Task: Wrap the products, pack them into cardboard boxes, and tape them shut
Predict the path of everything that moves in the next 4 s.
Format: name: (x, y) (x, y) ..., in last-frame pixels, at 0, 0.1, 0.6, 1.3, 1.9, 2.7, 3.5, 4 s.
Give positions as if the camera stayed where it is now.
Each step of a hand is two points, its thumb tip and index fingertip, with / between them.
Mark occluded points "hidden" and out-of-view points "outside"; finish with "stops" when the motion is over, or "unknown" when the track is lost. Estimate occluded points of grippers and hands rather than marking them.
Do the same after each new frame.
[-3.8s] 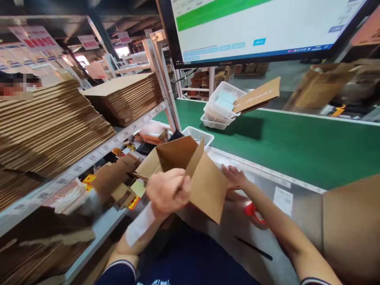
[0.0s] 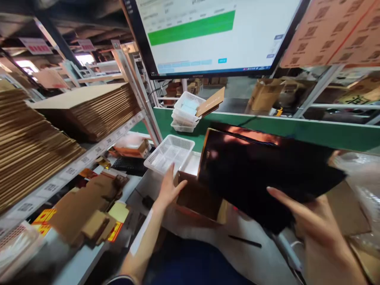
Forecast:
small brown cardboard box: (201, 199) (200, 198) (200, 208) (203, 200) (206, 205) hidden (211, 225) hidden
black gift bag with cord handles: (264, 174) (238, 176) (181, 189) (208, 180) (203, 178) hidden (197, 171) hidden
bubble-wrapped teal product box: hidden hidden (220, 172) (220, 172) (223, 164) (201, 201) (206, 199) (202, 196)
left hand: (187, 182)/(177, 166) (178, 185)/(172, 169) (174, 194)/(179, 180) (194, 179)/(197, 178) (193, 181)/(197, 180) unknown
right hand: (266, 186)/(272, 176) (255, 189)/(261, 189) (198, 187)/(197, 188) (227, 173)/(223, 159) (227, 172)/(220, 154) (212, 220)/(201, 202) (221, 220)/(205, 183) (203, 211)/(194, 181)

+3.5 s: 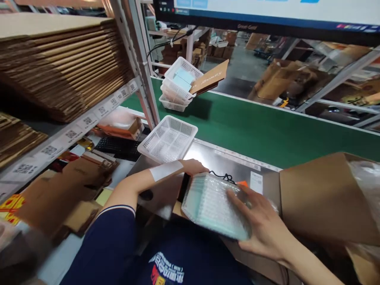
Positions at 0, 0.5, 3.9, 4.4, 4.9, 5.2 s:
small brown cardboard box: (217, 226) hidden hidden hidden (212, 216) (212, 216)
black gift bag with cord handles: (217, 177) hidden hidden hidden (205, 195) (216, 201)
bubble-wrapped teal product box: (223, 207) (213, 199) hidden hidden (208, 219) (208, 219)
right hand: (239, 233)/(225, 192) (213, 216)/(205, 183) unknown

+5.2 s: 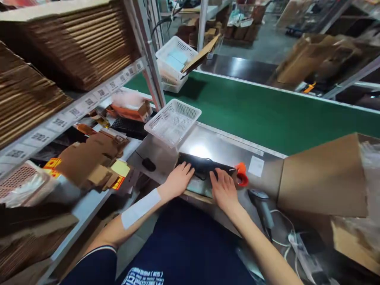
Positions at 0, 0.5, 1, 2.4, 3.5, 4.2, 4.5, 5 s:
small brown cardboard box: (205, 186) (205, 186) (205, 186) (201, 180) (201, 178) stops
black gift bag with cord handles: (205, 167) (205, 169) (210, 167) (214, 156) (211, 157) stops
left hand: (185, 178)/(192, 169) (190, 189)/(192, 177) (196, 182)/(203, 170) (206, 195)/(222, 178) unknown
right hand: (217, 184)/(209, 172) (213, 191)/(206, 183) (207, 187)/(205, 183) (214, 181)/(208, 180) (218, 171)/(218, 160) (214, 178)/(231, 171) (214, 180)/(211, 171) (199, 187)/(206, 171)

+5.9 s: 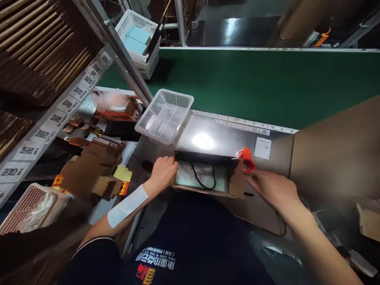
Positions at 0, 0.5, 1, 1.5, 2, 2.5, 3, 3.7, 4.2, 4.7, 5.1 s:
black gift bag with cord handles: (205, 160) (200, 155) (192, 159) (198, 155) (197, 150) (192, 151) (205, 153) (211, 157) (211, 160) (207, 161) (206, 163)
left hand: (174, 166)/(174, 168) (178, 157)/(184, 150) (179, 160)/(180, 159) (185, 152)/(186, 154) (186, 147)/(190, 148) (188, 157)/(191, 154) (196, 164)/(203, 163) (198, 163)/(203, 159) (198, 174)/(201, 160) (205, 191)/(199, 172) (204, 191)/(200, 173)
right hand: (240, 176)/(244, 179) (211, 157)/(209, 157) (214, 166)/(209, 165) (204, 155)/(201, 154) (214, 158)/(212, 160) (214, 161)/(210, 159) (206, 176)/(206, 162) (220, 167)/(216, 162) (220, 172)/(216, 160) (219, 181)/(212, 178) (218, 173)/(216, 176)

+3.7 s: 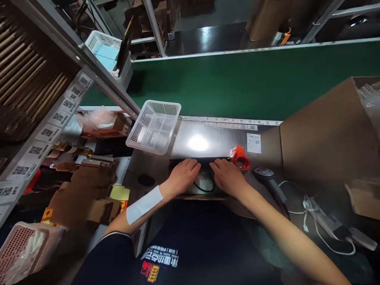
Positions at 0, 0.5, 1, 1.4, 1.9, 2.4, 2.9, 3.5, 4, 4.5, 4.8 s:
left hand: (194, 171)/(198, 165) (196, 182)/(196, 167) (205, 198)/(197, 179) (204, 199)/(197, 180) (202, 200)/(215, 180) (208, 193)/(219, 187) (199, 172)/(192, 163) (199, 170)/(193, 164) (181, 174)/(180, 165) (185, 197)/(184, 196) (186, 198)/(185, 194)
right hand: (216, 172)/(211, 166) (217, 176)/(211, 165) (218, 186)/(210, 184) (215, 178)/(214, 180) (215, 181)/(212, 181) (197, 158)/(199, 158) (210, 169)/(207, 162) (214, 176)/(228, 160) (222, 189)/(226, 177) (226, 197)/(223, 197) (223, 199)/(222, 194)

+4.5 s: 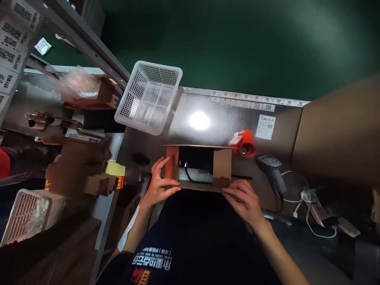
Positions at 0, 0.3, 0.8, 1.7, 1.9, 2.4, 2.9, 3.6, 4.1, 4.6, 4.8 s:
small brown cardboard box: (198, 168) (198, 168) (199, 164) (195, 162) (195, 165) (191, 168) (192, 167) (199, 166) (200, 166) (190, 164) (191, 167)
orange tape dispenser: (243, 144) (243, 144) (243, 144) (243, 144) (243, 144) (243, 144) (243, 144) (243, 144) (244, 142) (229, 140) (195, 164)
left hand: (180, 185)/(178, 184) (180, 188)/(179, 182) (187, 166)/(172, 138) (181, 160)/(179, 156) (180, 160)/(179, 155) (182, 163)/(163, 142) (181, 161)/(175, 150) (183, 162)/(176, 152) (182, 160)/(177, 151) (184, 159)/(175, 145) (183, 159)/(176, 145)
right hand: (225, 191)/(221, 190) (222, 192)/(222, 186) (212, 165)/(250, 145) (196, 174)/(196, 140) (188, 184)/(181, 147) (194, 181)/(181, 153) (206, 164)/(223, 141) (219, 163)/(228, 149) (238, 147)/(243, 151) (221, 151)/(226, 154) (192, 171)/(204, 171)

